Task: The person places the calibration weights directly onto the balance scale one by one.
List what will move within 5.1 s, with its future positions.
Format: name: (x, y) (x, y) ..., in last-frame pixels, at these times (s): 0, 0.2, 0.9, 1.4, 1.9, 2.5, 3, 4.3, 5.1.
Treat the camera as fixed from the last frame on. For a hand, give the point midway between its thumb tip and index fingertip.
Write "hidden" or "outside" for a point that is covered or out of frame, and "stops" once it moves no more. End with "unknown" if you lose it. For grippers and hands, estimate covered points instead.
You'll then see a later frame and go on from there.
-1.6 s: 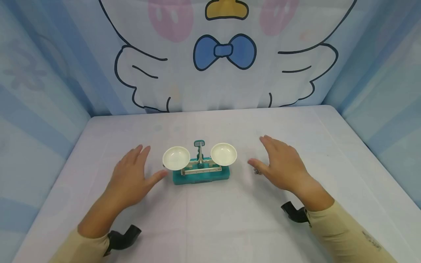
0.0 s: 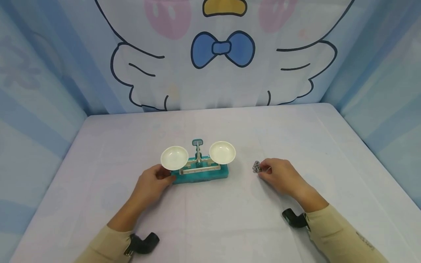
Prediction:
small steel calibration weight: (259, 169) (258, 168) (258, 163) (240, 153) (221, 150) (215, 151) (215, 153) stops
right hand: (259, 171) (258, 170) (259, 162) (240, 153) (222, 150) (217, 151) (216, 152) (255, 157) (259, 162)

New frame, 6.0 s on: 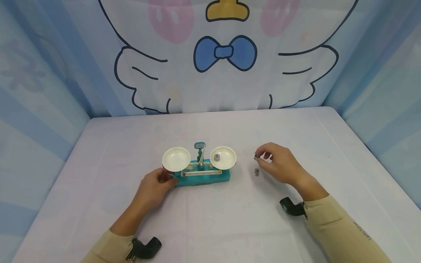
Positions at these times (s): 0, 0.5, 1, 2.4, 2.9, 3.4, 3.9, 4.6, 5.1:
small steel calibration weight: (257, 157) (234, 151) (222, 153) stops
smaller steel calibration weight: (257, 171) (257, 171) (257, 171) (257, 171) (257, 171) (256, 170) (256, 170) (258, 164) (245, 154)
right hand: (258, 157) (236, 151) (223, 152) (253, 158) (258, 168) (257, 169) (257, 169) (260, 164) (248, 154)

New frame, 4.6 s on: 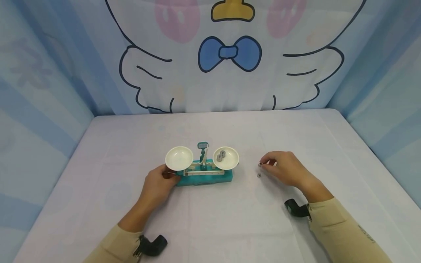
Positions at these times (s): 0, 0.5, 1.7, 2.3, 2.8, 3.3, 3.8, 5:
smaller steel calibration weight: (261, 165) (247, 155) (228, 154) stops
tiny steel calibration weight: (259, 175) (259, 175) (259, 175) (259, 175) (259, 175) (258, 174) (257, 172) (232, 157)
right hand: (263, 165) (251, 155) (230, 154) (247, 155) (260, 172) (259, 173) (259, 171) (234, 158)

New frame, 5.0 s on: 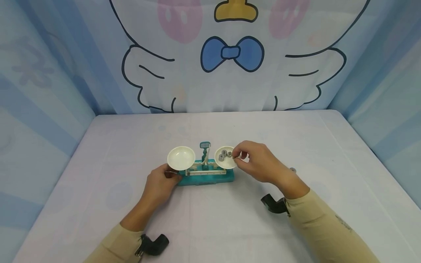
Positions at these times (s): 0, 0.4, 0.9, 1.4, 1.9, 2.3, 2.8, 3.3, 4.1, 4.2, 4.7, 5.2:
large steel calibration weight: (293, 171) (293, 171) (293, 171) (293, 171) (293, 171) (293, 171) (293, 171) (290, 171) (286, 166) (281, 164) (247, 147) (206, 145)
right hand: (236, 158) (231, 157) (229, 158) (233, 157) (255, 156) (278, 162) (291, 168) (292, 170) (286, 166) (282, 164) (249, 147) (208, 145)

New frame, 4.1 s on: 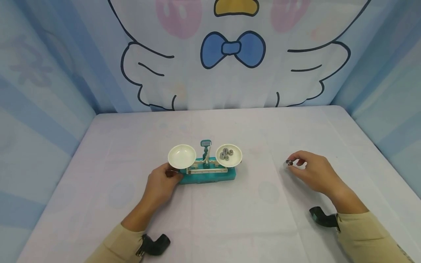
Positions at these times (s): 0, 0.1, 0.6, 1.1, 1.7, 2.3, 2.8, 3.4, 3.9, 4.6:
large steel calibration weight: (288, 164) (283, 161) (248, 145) (206, 143) (183, 152) (182, 153) stops
right hand: (289, 163) (284, 161) (250, 145) (208, 144) (184, 151) (183, 152) (181, 151) (194, 141) (234, 140) (254, 156)

